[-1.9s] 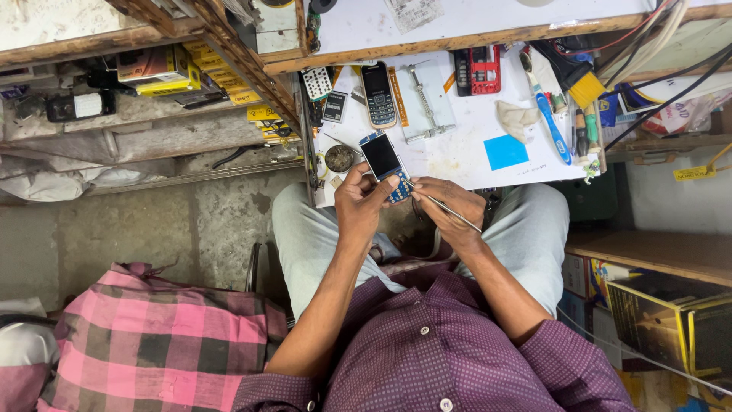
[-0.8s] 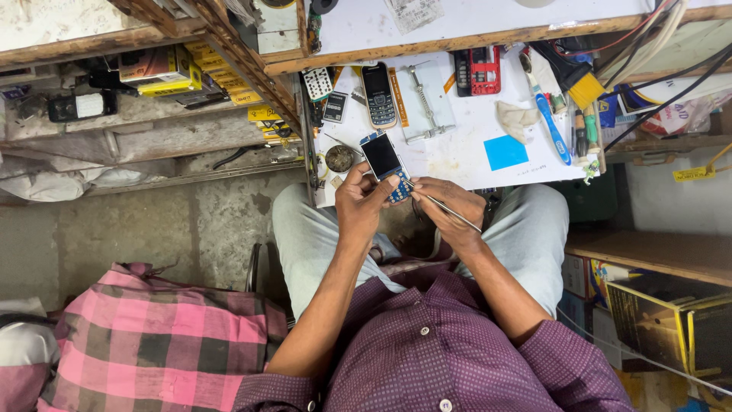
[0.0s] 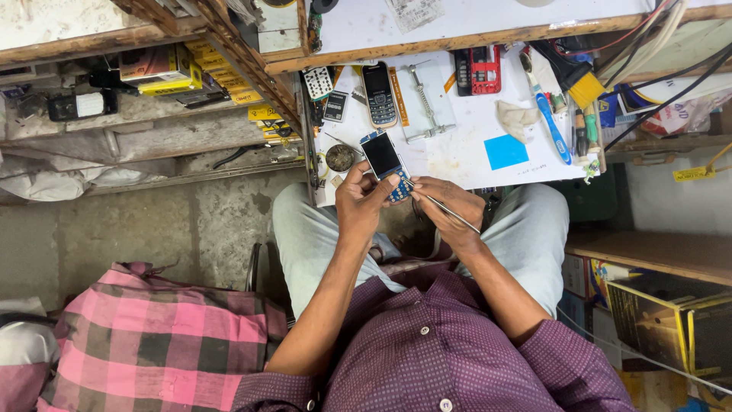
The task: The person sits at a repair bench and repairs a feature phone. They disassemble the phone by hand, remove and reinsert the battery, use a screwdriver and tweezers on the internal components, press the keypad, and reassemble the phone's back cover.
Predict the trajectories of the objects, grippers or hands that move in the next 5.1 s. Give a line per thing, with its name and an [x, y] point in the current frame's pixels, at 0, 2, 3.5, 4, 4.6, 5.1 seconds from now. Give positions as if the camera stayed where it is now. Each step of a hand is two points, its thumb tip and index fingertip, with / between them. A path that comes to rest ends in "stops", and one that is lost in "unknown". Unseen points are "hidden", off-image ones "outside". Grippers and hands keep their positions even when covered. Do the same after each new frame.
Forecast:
metal tweezers: [444, 207] [447, 214] [447, 209] [444, 210] [444, 210] [481, 173]
right hand: [415, 195]/[417, 185] [416, 199]/[420, 190] [419, 195]/[421, 185] [416, 196]/[419, 186] [416, 195]/[419, 186] [460, 166]/[461, 153]

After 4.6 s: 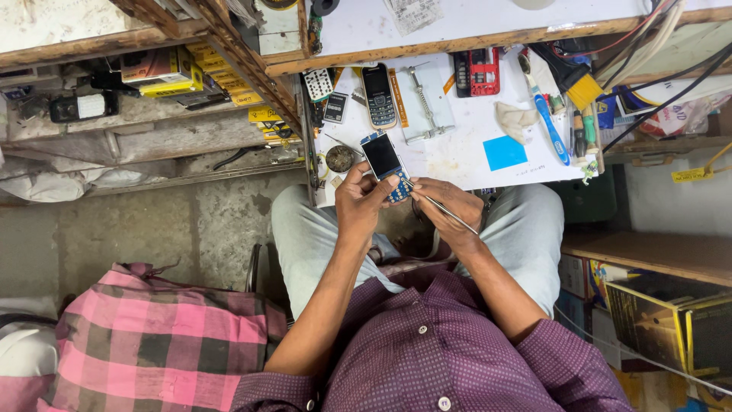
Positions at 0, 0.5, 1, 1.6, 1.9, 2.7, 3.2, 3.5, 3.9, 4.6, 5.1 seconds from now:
blue phone circuit board with screen: [385, 167] [380, 166] [389, 164] [398, 167] [403, 170] [406, 173] [401, 170] [398, 164] [402, 158] [392, 167] [395, 169]
metal tweezers: [443, 208] [481, 174] [505, 129] [481, 143] stops
left hand: [394, 177]/[387, 163] [389, 175]/[383, 160] [398, 176]/[389, 157] [405, 180]/[397, 162] [408, 183]/[403, 167] [409, 185]/[406, 169] [403, 178]/[401, 168] [404, 176]/[392, 152] [406, 176]/[397, 153] [377, 176]/[390, 167] [376, 178]/[393, 172]
right hand: [415, 194]/[417, 185] [459, 165]/[460, 152] [489, 143]/[514, 113] [437, 180]/[432, 157] [423, 188]/[418, 163] [422, 192]/[418, 164] [418, 177]/[413, 162] [411, 184]/[412, 156] [412, 187]/[413, 151] [402, 192]/[378, 163] [410, 193]/[407, 165]

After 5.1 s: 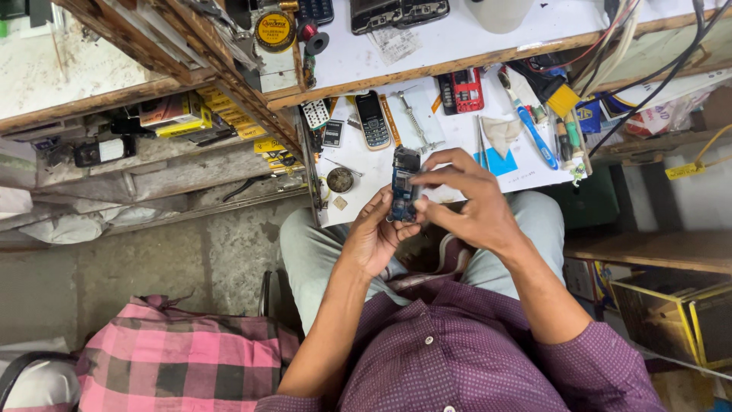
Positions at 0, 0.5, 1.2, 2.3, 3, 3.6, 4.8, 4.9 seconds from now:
blue phone circuit board with screen: [404, 185] [413, 190] [414, 192] [404, 188] [411, 196] [413, 198] [407, 201] [407, 200]
black and silver phone battery: [413, 192] [420, 197] [422, 198] [445, 185] [421, 205] [419, 206] [412, 210] [412, 210]
left hand: [385, 195]/[401, 188] [390, 199]/[409, 192] [395, 201]/[410, 190] [386, 194]/[405, 192] [391, 207]/[407, 194] [394, 210]/[409, 197] unknown
right hand: [420, 207]/[415, 180] [429, 222]/[431, 196] [431, 226]/[430, 200] [470, 183]/[452, 195] [428, 229]/[423, 205] [428, 232]/[421, 209] [421, 235]/[411, 215] [421, 235]/[412, 215]

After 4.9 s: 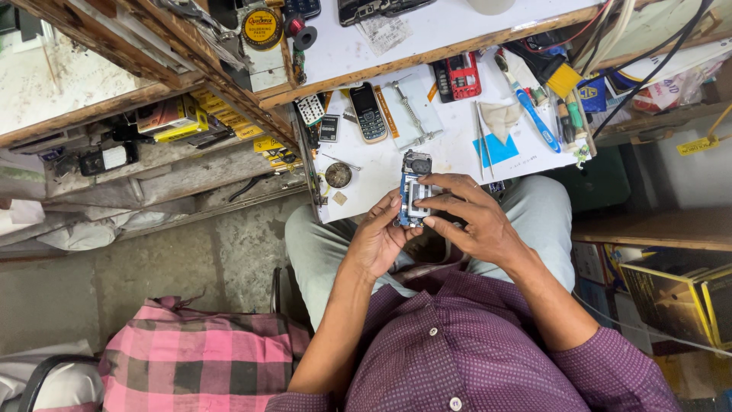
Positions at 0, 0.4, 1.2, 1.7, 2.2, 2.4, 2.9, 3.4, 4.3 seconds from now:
blue phone circuit board with screen: [414, 190] [414, 190] [413, 190] [408, 188] [397, 156] [397, 156] [392, 158] stops
black and silver phone battery: [420, 199] [420, 199] [417, 200] [413, 197] [403, 164] [403, 165] [399, 167] stops
left hand: [396, 201]/[408, 190] [395, 200]/[409, 189] [393, 202]/[407, 190] [389, 197]/[403, 187] [380, 165]/[394, 152] [380, 164]/[395, 151] [376, 165]/[390, 153] [375, 165]/[390, 155] [378, 171]/[392, 161]
right hand: [430, 224]/[420, 205] [430, 224]/[419, 205] [428, 224]/[418, 205] [423, 219]/[413, 200] [412, 187]/[402, 167] [412, 187]/[402, 167] [407, 191]/[397, 170] [407, 192]/[395, 170] [404, 202]/[398, 179]

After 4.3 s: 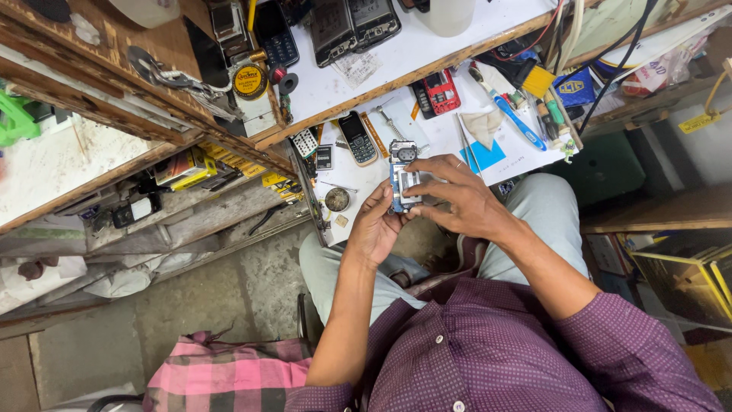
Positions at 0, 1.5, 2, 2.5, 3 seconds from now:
blue phone circuit board with screen: [404, 177] [417, 162] [410, 180] [417, 181] [410, 183]
left hand: [389, 188]/[402, 176] [418, 178]/[409, 162] [416, 193]/[377, 165] [424, 197]/[409, 174] [418, 197]/[409, 182]
right hand: [417, 215]/[407, 193] [434, 181]/[437, 161] [438, 194]/[428, 167] [433, 196]/[427, 176] [428, 198]/[423, 180]

